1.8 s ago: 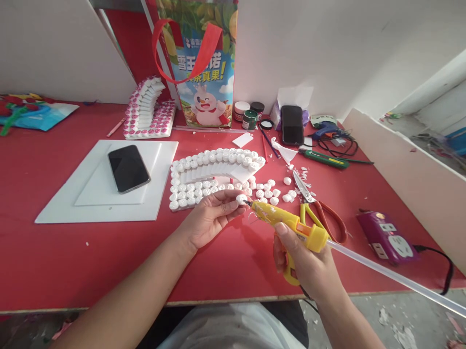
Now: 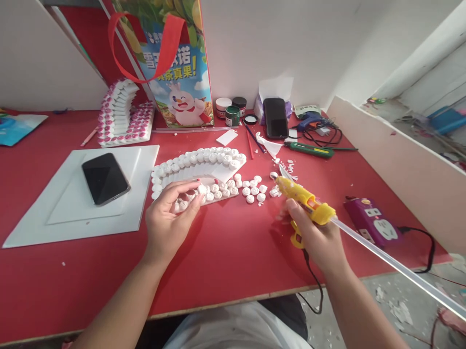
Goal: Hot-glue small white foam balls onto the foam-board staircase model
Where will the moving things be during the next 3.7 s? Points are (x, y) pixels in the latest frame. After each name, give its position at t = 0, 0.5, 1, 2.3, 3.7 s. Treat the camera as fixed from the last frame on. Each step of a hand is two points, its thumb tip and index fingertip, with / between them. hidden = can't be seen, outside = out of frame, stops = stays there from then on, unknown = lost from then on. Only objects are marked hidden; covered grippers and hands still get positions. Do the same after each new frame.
yellow hot glue gun: (306, 202) (336, 166) (326, 170) stops
small white foam ball: (202, 190) (201, 192) (211, 200) (221, 248) hidden
left hand: (201, 195)/(200, 186) (201, 196)/(198, 189) (212, 203)/(213, 195) (222, 251)/(234, 216) (173, 211)/(149, 181)
right hand: (287, 197)/(285, 214) (316, 164)/(318, 175) (309, 176)/(320, 185) (227, 249)/(219, 248) (258, 150)/(263, 154)

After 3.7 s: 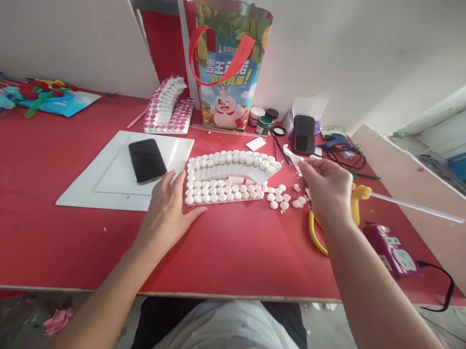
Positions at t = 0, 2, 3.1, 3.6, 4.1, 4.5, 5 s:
white foam-board staircase model: (228, 176) (231, 170) (238, 182) (238, 181) (238, 180) stops
left hand: (202, 203)/(188, 172) (189, 176)/(203, 162) (207, 211)/(219, 189) (210, 212)/(222, 190) (211, 211)/(224, 190) stops

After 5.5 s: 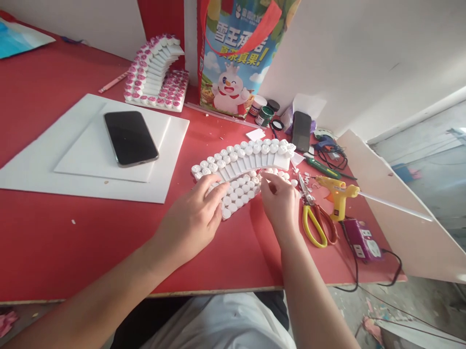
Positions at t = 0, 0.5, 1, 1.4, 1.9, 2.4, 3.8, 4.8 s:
white foam-board staircase model: (240, 168) (241, 168) (243, 169) (246, 169) (247, 169) (248, 169) (251, 164) (248, 170)
left hand: (215, 200)/(230, 186) (215, 200)/(228, 193) (215, 200)/(227, 195) (216, 198)/(230, 194) (217, 198)/(232, 196) (217, 199)/(232, 197) (203, 194)/(231, 176) (229, 196)/(250, 190)
right hand: (264, 181)/(258, 177) (258, 187)/(250, 174) (260, 184)/(248, 176) (271, 187)/(255, 174) (261, 186)/(247, 174) (262, 187)/(247, 174) (277, 204)/(266, 190) (310, 200)/(301, 197)

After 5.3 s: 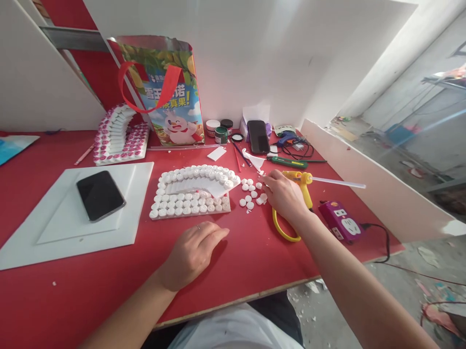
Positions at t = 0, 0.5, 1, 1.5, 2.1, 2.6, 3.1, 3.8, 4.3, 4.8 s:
yellow hot glue gun: (302, 182) (302, 182) (302, 182) (302, 182) (302, 182) (299, 180) (316, 178) (273, 221) (270, 221) hidden
small white foam ball: hidden hidden (266, 196) (245, 218) (234, 225) (224, 224) (224, 221) (222, 218) stops
left hand: (215, 232)/(227, 233) (219, 232)/(227, 226) (218, 230)/(227, 225) (242, 225)/(238, 213) (233, 227)/(233, 222) (221, 228)/(221, 219) (223, 222)/(222, 215) stops
right hand: (267, 186)/(260, 188) (274, 196)/(266, 193) (268, 199)/(266, 196) (250, 224)/(243, 219) (297, 208)/(296, 212) (293, 189)/(301, 194) (302, 185)/(301, 189) (262, 227)/(277, 248) (258, 230)/(276, 250) unknown

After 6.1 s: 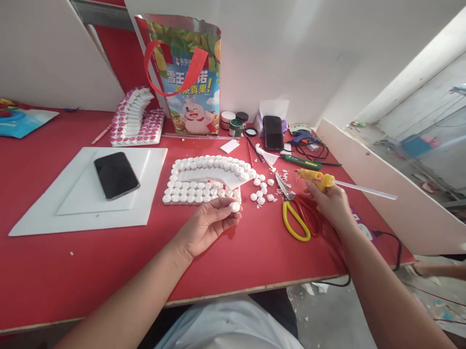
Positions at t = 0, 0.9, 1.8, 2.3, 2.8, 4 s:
small white foam ball: (235, 207) (241, 224) (244, 255) hidden hidden hidden
left hand: (235, 208)/(234, 203) (238, 224)/(243, 212) (239, 248)/(244, 231) (217, 207)/(221, 209) (210, 199)/(219, 201) (213, 199)/(222, 197)
right hand: (304, 181)/(309, 194) (308, 212)/(303, 203) (242, 262)/(242, 254) (248, 183)/(255, 180) unknown

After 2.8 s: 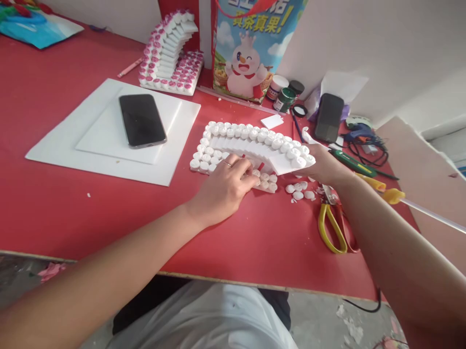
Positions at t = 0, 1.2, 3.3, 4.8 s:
left hand: (247, 179)/(254, 184) (250, 180)/(256, 180) (228, 173)/(246, 169) (199, 137)/(203, 135)

